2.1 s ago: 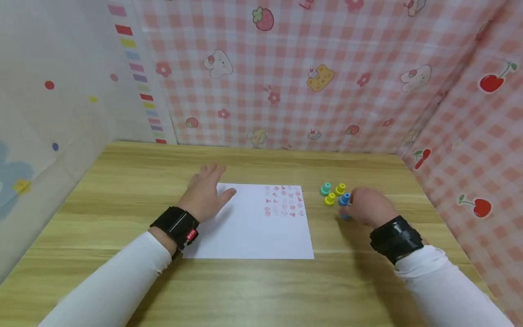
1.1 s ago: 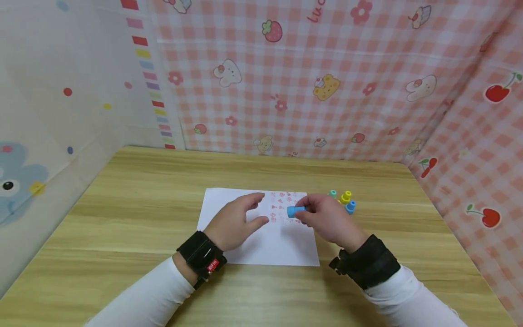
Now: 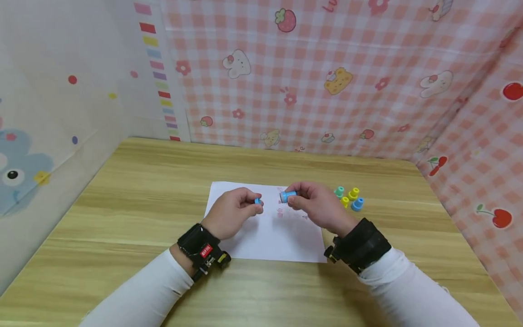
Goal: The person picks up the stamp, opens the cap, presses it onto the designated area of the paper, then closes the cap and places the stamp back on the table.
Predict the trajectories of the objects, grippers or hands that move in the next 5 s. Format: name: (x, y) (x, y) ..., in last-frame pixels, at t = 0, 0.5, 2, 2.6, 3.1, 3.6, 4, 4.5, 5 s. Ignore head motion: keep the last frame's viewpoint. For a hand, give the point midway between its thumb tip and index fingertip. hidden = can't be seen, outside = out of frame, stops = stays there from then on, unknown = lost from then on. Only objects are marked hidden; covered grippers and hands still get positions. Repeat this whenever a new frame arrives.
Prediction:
blue stamp: (288, 196) (279, 181) (271, 187) (270, 186) (271, 186) (272, 186) (272, 186) (270, 188) (262, 198)
blue stamp cap: (258, 201) (243, 193) (243, 194) (243, 195) (243, 195) (242, 194) (243, 195) (248, 195) (254, 198)
left hand: (261, 202) (247, 193) (246, 194) (247, 194) (246, 194) (246, 194) (247, 195) (252, 195) (257, 198)
right hand: (284, 195) (275, 178) (267, 183) (269, 184) unknown

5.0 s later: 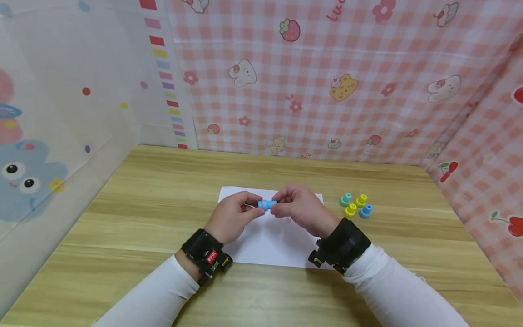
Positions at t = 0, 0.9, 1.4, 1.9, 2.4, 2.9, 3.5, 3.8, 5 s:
blue stamp: (268, 204) (272, 207) (272, 207) (287, 207) (349, 214) (356, 223) (357, 224) stops
left hand: (263, 204) (267, 207) (268, 205) (265, 198) (246, 195) (241, 192) (241, 191) (242, 190) (247, 189)
right hand: (271, 204) (271, 207) (271, 206) (288, 203) (339, 211) (348, 218) (348, 220) (347, 222) (347, 205)

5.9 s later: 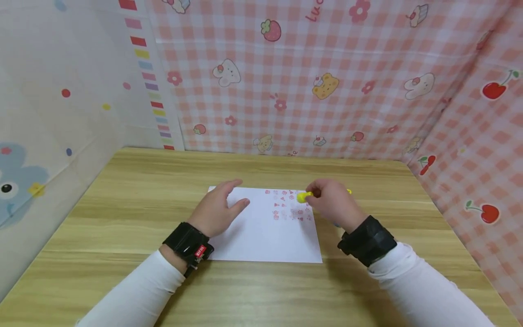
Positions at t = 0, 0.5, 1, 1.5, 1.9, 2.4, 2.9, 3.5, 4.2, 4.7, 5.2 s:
yellow stamp: (304, 196) (279, 204) (268, 209) (268, 211) (268, 210) (278, 194) (270, 189) (268, 192) stops
yellow stamp cap: hidden hidden (262, 209) (261, 211) (260, 210) (247, 203) stops
left hand: (246, 189) (263, 199) (266, 209) (265, 210) (263, 209) (250, 203) stops
right hand: (303, 196) (280, 203) (269, 210) (266, 212) (265, 210) (275, 192) (268, 187) (266, 190) stops

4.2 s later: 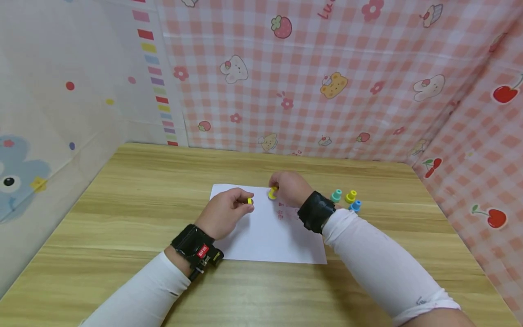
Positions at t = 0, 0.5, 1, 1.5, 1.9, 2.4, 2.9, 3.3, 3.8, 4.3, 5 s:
yellow stamp: (272, 193) (272, 194) (272, 195) (271, 195) (270, 194) (270, 195) (271, 195) (277, 181) (265, 203) stops
right hand: (270, 190) (270, 191) (270, 192) (269, 191) (269, 192) (269, 192) (269, 191) (274, 181) (266, 202) (264, 204) (264, 207)

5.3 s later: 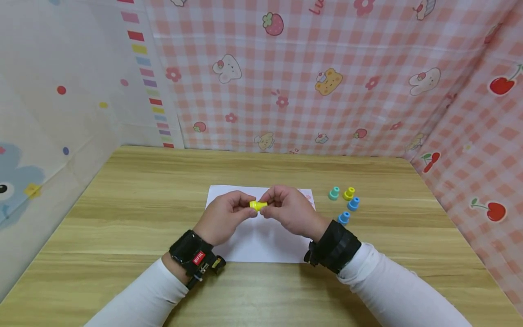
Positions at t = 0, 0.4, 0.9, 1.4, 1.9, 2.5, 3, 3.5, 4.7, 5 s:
yellow stamp: (259, 205) (259, 207) (259, 208) (260, 208) (261, 209) (261, 211) (261, 211) (262, 212) (263, 214) (270, 213)
right hand: (260, 206) (259, 207) (260, 208) (260, 208) (261, 209) (261, 210) (261, 210) (261, 211) (263, 212) (270, 211)

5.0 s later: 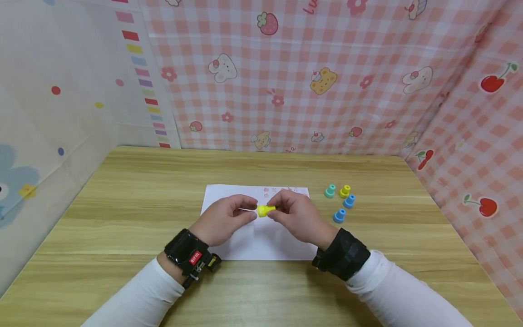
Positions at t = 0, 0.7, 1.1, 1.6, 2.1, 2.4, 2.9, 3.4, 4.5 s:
yellow stamp: (266, 211) (321, 198) (345, 194) (356, 215) stops
blue stamp: (349, 201) (349, 201) (349, 201) (349, 201) (349, 201) (349, 201) (347, 188) (290, 197) (259, 209)
left hand: (258, 207) (245, 202) (241, 200) unknown
right hand: (266, 209) (319, 197) (341, 194) (351, 211) (350, 208) (348, 195) (343, 189) (289, 197) (259, 210)

